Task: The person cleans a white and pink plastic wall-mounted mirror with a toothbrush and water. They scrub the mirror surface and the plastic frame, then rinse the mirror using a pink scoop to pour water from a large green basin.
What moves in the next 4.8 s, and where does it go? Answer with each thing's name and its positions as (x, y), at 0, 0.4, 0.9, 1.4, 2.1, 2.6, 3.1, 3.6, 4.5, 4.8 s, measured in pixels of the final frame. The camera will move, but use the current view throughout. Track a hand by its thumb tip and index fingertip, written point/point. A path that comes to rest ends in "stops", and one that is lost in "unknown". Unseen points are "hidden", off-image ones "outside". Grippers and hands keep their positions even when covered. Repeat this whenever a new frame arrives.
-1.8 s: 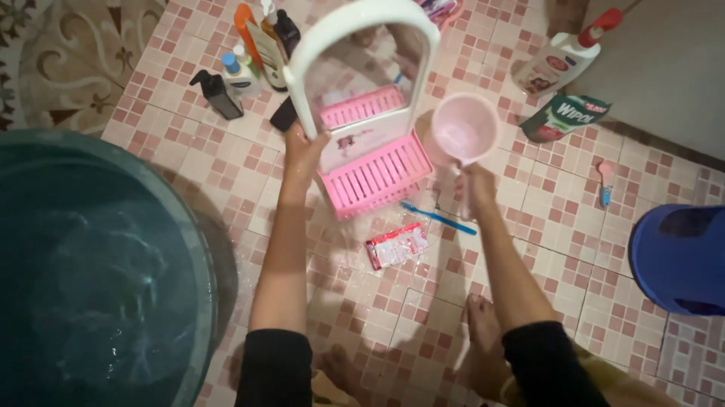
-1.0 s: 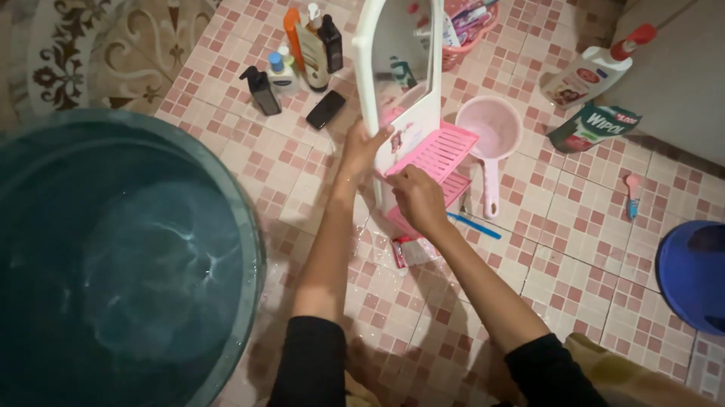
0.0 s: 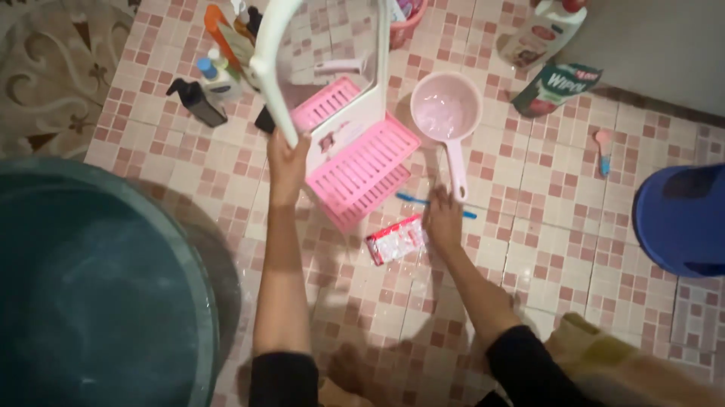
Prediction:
white framed plastic mirror: (331, 90) (329, 98) (334, 100) (343, 110) (352, 103) (345, 98) (318, 131) (341, 134) stops
pink slotted shelf tray: (362, 165) (371, 171) (366, 174) (364, 192) (367, 186) (361, 201) (381, 153) (335, 156) (316, 137) (291, 122)
blue toothbrush: (436, 205) (425, 207) (411, 174) (441, 161) (435, 137) (424, 160) (467, 147) (401, 171) (329, 188) (346, 188)
left hand: (308, 139)/(303, 130) (328, 167)/(325, 157) (327, 162)/(323, 149) (330, 166)/(327, 147) (331, 163)/(328, 148) (329, 156)/(332, 146) (329, 174)/(315, 167) (287, 149)/(319, 118) (268, 136)/(306, 107) (268, 126)/(279, 82)
right hand: (428, 210)/(431, 193) (430, 223)/(431, 209) (432, 178)/(413, 166) (458, 168)/(456, 164) (412, 164)/(412, 158) (402, 186)/(414, 170) (434, 156)/(443, 146) (389, 192)/(391, 177) (361, 205)/(345, 188) (378, 205)/(363, 180)

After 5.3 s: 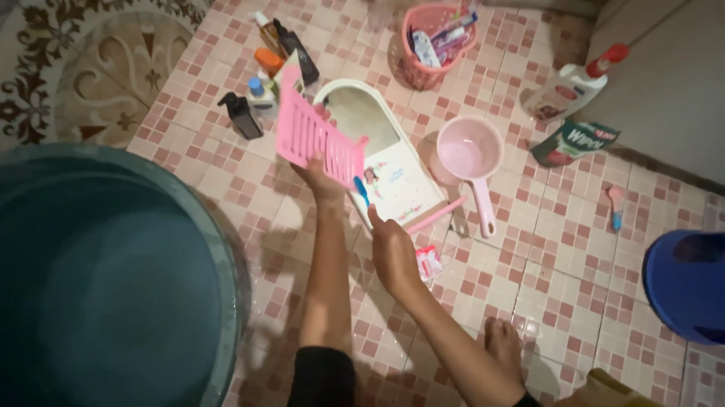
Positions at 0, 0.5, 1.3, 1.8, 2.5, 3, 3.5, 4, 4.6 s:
pink slotted shelf tray: (319, 138) (324, 138) (343, 141) (332, 147) (339, 146) (369, 165) (367, 191) (320, 180) (368, 150)
blue toothbrush: (366, 198) (366, 188) (381, 173) (383, 193) (383, 203) (349, 166) (392, 133) (433, 197) (498, 242)
left hand: (326, 147)/(307, 107) (324, 156)/(315, 109) (341, 155)/(327, 123) (293, 146)/(324, 108) (321, 151)/(343, 112) (321, 161)/(364, 144) (342, 155)/(384, 160) (275, 160)/(311, 138) (329, 167)/(341, 155)
right hand: (382, 227)/(371, 197) (380, 223)/(371, 200) (410, 210)/(391, 181) (403, 233)/(391, 217) (410, 235)/(391, 211) (387, 208)/(365, 181) (421, 148)/(397, 136) (446, 220)/(449, 203) (394, 187)/(388, 173)

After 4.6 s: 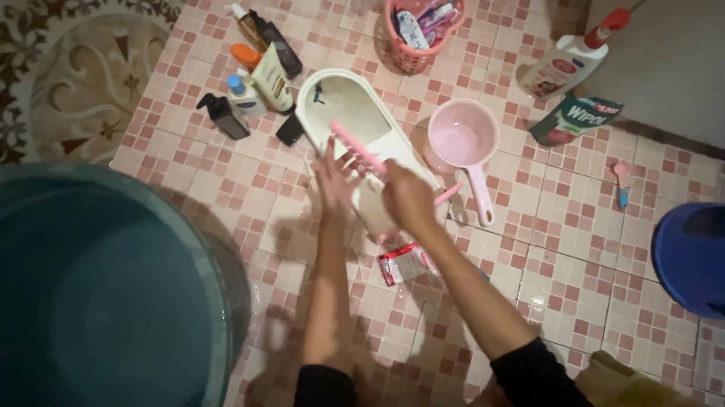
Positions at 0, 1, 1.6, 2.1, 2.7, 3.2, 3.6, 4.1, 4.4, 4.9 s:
white framed plastic mirror: (362, 136) (358, 94) (330, 127) (323, 161) (331, 154) (335, 150) (332, 146) (318, 130) (283, 109) (297, 117)
pink slotted shelf tray: (359, 148) (407, 191) (397, 207) (400, 214) (396, 204) (399, 204) (394, 203) (395, 191) (401, 142) (385, 144)
left hand: (320, 164)/(332, 149) (329, 197)/(335, 173) (336, 199)/(336, 177) (328, 201)/(324, 198) (336, 202)/(327, 184) (340, 201)/(330, 180) (339, 199)/(337, 180) (335, 194)/(342, 179) (332, 178)/(325, 155) (349, 171)/(336, 150)
right hand: (388, 185)/(381, 171) (436, 191)/(430, 185) (442, 165)/(447, 146) (440, 170)/(432, 148) (441, 172)/(435, 147) (444, 175)/(435, 142) (439, 173)/(433, 146) (432, 159)/(431, 125) (372, 214)/(370, 198) (370, 205)/(362, 203)

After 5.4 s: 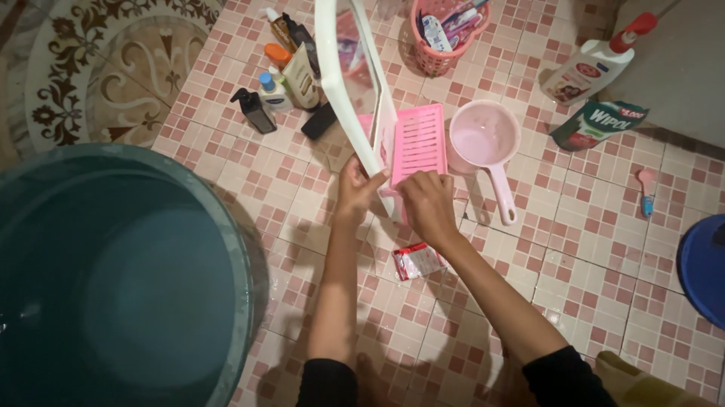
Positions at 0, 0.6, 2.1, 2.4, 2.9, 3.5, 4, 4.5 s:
white framed plastic mirror: (362, 102) (389, 93) (395, 112) (395, 111) (400, 111) (385, 103) (358, 92) (272, 91)
pink slotted shelf tray: (419, 144) (427, 141) (411, 178) (413, 168) (412, 172) (412, 164) (397, 142) (360, 114)
pink water scoop: (484, 136) (484, 136) (480, 91) (509, 99) (537, 58) (513, 79) (533, 110) (534, 142)
left hand: (390, 170)/(379, 150) (395, 170)/(387, 159) (383, 152)/(371, 149) (377, 145)/(370, 142) (380, 140)/(370, 136) (376, 153)/(365, 149) (351, 142)/(345, 137) (313, 134)/(324, 124)
right hand: (403, 195)/(398, 189) (405, 193)/(403, 187) (481, 168)/(480, 163) (498, 169)/(497, 163) (512, 131)/(510, 122) (504, 156)/(502, 148) (503, 169)/(513, 159) (534, 174)/(516, 186)

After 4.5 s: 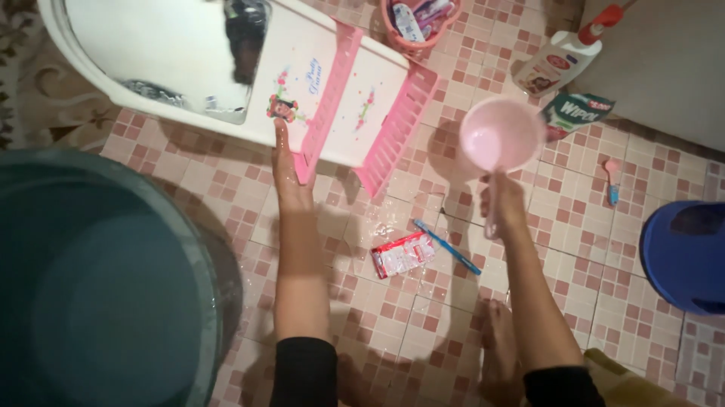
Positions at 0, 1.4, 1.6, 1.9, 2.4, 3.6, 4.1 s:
white framed plastic mirror: (232, 74) (302, 145) (313, 94) (287, 88) (249, 18) hidden hidden
pink slotted shelf tray: (328, 102) (339, 195) (333, 182) (317, 168) (286, 89) hidden hidden
pink water scoop: (501, 136) (156, 51) (265, 16) outside (381, 55) hidden hidden
left hand: (278, 122)/(291, 112) (288, 93)/(261, 65) (281, 54)/(264, 19) (250, 17)/outside outside unknown
right hand: (500, 167)/(483, 179) outside/(133, 5) unknown

